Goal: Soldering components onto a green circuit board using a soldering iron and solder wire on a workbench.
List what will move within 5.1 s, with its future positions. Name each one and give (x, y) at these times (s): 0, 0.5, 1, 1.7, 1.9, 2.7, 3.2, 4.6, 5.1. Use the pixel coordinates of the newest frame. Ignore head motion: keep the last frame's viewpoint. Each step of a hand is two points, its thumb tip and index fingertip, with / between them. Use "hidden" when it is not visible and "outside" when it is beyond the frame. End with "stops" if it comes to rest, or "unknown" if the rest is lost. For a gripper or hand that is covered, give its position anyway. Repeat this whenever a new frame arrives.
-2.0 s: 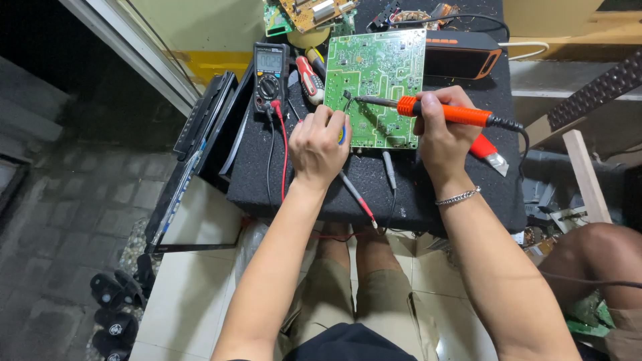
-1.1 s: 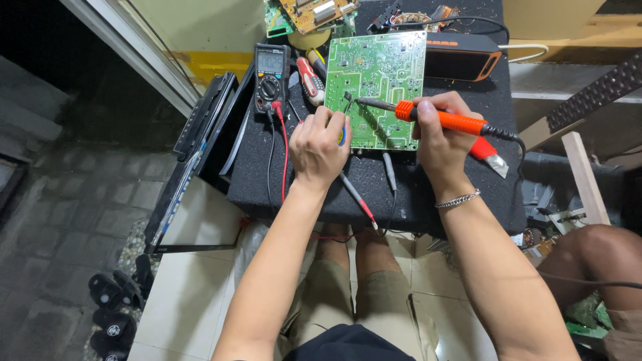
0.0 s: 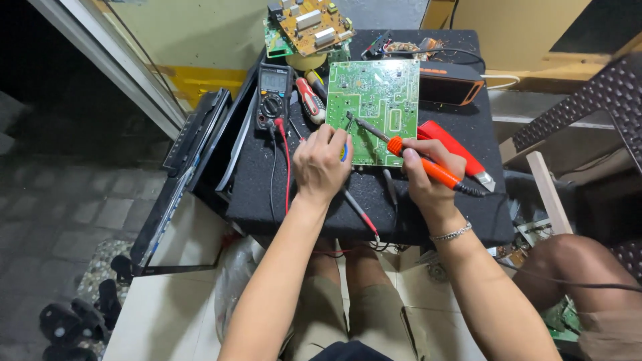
right hand: (408, 147)/(405, 139) (403, 155)/(400, 148) (403, 155)/(399, 147) (403, 157)/(401, 150) (402, 157)/(400, 150) (399, 159)/(396, 150) (401, 158)/(398, 149) (406, 152)/(403, 145) (403, 159)/(401, 148)

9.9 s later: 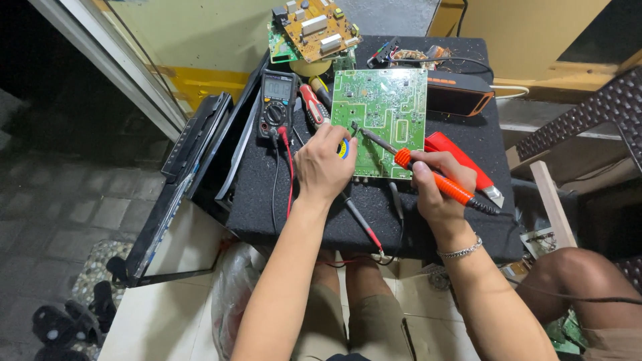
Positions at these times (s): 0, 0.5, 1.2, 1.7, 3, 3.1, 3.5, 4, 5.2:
orange soldering iron: (422, 170) (422, 170) (431, 163) (434, 161) (435, 162) (435, 162) (437, 163) (434, 164) (432, 167)
right hand: (417, 163)/(412, 155) (416, 161)/(412, 153) (425, 156)/(417, 149) (430, 151)/(420, 144) (429, 150)/(422, 143) (429, 150)/(422, 143) (432, 153)/(424, 145) (427, 153)/(422, 145) (426, 159)/(421, 150)

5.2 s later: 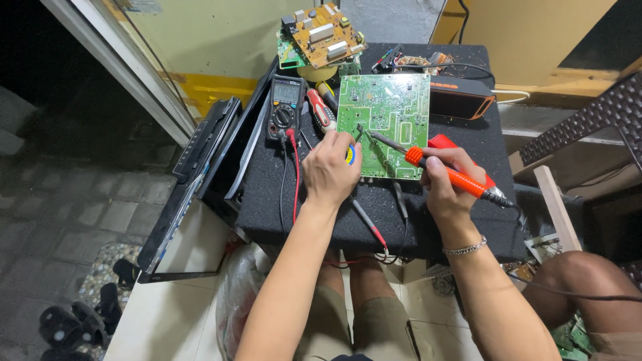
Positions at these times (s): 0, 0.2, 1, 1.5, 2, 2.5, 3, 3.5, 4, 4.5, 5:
orange soldering iron: (435, 167) (435, 167) (434, 168) (433, 168) (433, 169) (433, 168) (436, 169) (436, 167) (449, 164) (612, 68) (516, 80)
left hand: (358, 147)/(352, 146) (358, 147)/(352, 146) (358, 147)/(352, 147) (358, 147)/(352, 147) (358, 146)/(352, 146) (358, 147)/(352, 146) (358, 146)/(352, 146) (358, 147)/(352, 146) (350, 138)/(346, 141) stops
right hand: (429, 159)/(424, 151) (429, 157)/(423, 149) (428, 160)/(421, 150) (426, 160)/(421, 151) (426, 160)/(421, 150) (426, 161)/(422, 151) (430, 160)/(424, 151) (429, 155)/(428, 147) (443, 152)/(441, 145) (624, 50)/outside (516, 70)/(526, 55)

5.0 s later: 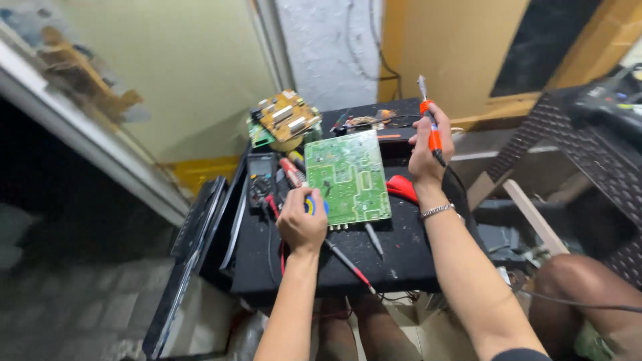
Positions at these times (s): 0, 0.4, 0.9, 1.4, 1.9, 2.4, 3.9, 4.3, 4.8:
orange soldering iron: (431, 124) (376, 138) (373, 143) (367, 145) (344, 161) (370, 141) (426, 108) (448, 105) (434, 112)
blue and yellow solder wire spool: (314, 206) (310, 204) (305, 206) (320, 208) (325, 200) (330, 198) (294, 171) (327, 146) (323, 160)
left hand: (315, 190)/(313, 194) (314, 189)/(310, 193) (299, 189)/(302, 194) (326, 194)/(322, 196) (330, 187)/(329, 187) (345, 196)/(329, 188) (306, 163)/(288, 156) (333, 137)/(331, 136) (339, 154)/(332, 149)
right hand: (428, 118)/(433, 106) (362, 143)/(365, 124) (356, 148)/(361, 127) (349, 155)/(353, 131) (335, 167)/(327, 149) (358, 148)/(359, 128) (419, 100)/(422, 86) (447, 94)/(446, 98) (432, 98)/(432, 105)

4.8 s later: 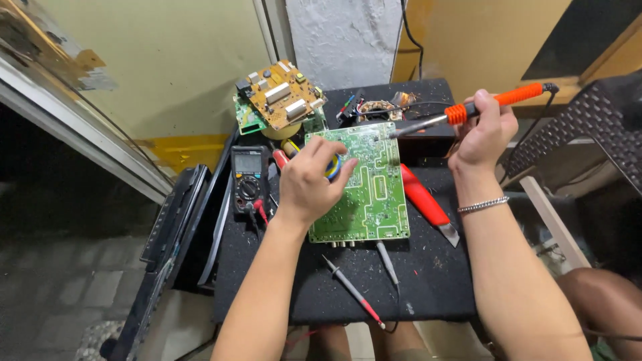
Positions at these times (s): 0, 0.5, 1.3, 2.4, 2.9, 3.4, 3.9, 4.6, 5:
orange soldering iron: (480, 107) (458, 114) (442, 119) stops
left hand: (355, 161)/(345, 154) (338, 156)/(335, 157) (336, 170)/(329, 171) (340, 170)/(331, 173) (340, 169)/(331, 172) stops
right hand: (480, 89)/(477, 97) (455, 99)/(451, 107) (434, 107)/(434, 113) (431, 108)/(432, 113) (430, 110)/(431, 114) stops

